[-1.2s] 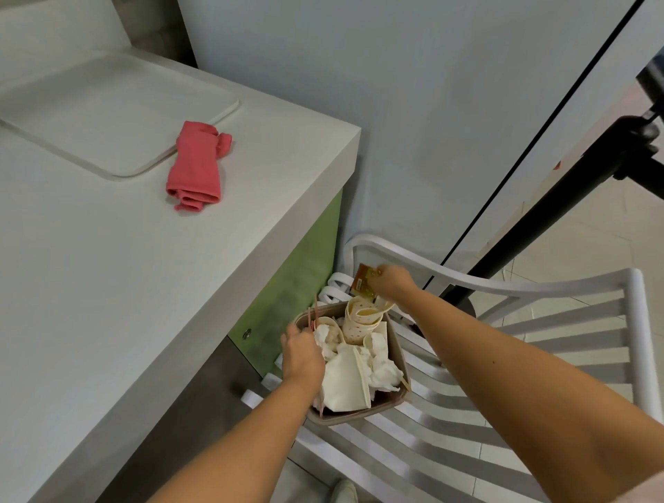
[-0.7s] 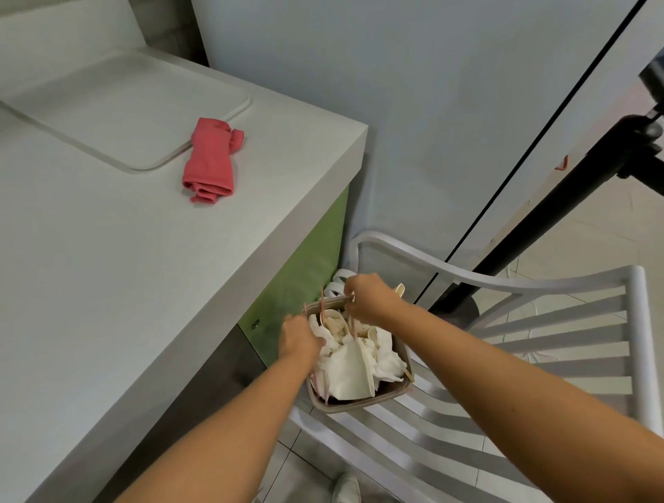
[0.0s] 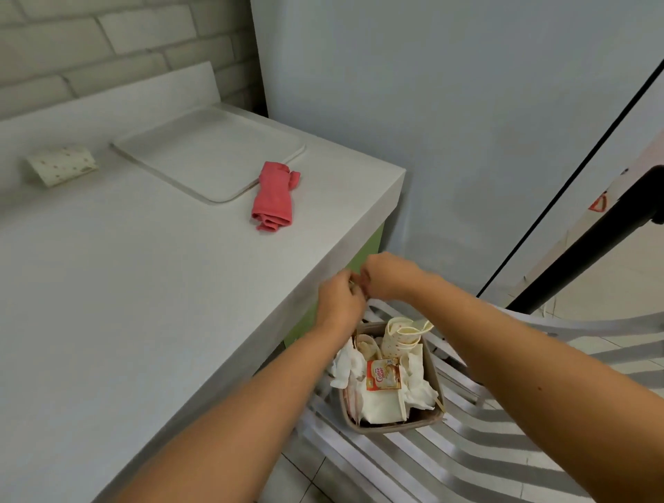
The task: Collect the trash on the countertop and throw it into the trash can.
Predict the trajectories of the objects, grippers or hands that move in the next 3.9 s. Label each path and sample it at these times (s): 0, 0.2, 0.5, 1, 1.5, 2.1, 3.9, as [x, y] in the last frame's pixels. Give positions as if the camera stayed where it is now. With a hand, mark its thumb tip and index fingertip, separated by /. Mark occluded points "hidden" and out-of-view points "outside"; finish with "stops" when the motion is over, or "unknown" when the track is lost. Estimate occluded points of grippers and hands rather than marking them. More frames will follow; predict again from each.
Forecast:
polka-dot paper cup: [62, 165] [62, 165] [62, 165] [48, 155] [74, 161] [189, 143] [427, 383]
left hand: [351, 281]/[359, 280] [304, 227]/[310, 223] [177, 202]/[170, 182] [55, 170]/[23, 163] [60, 169]/[64, 176] [170, 110]/[174, 119] [396, 299]/[392, 276]
right hand: [361, 277]/[374, 289] [325, 241]/[327, 241] [225, 229]/[218, 201] [136, 234]/[123, 195] [136, 229]/[129, 197] [198, 134]/[186, 91] [430, 400]/[425, 396]

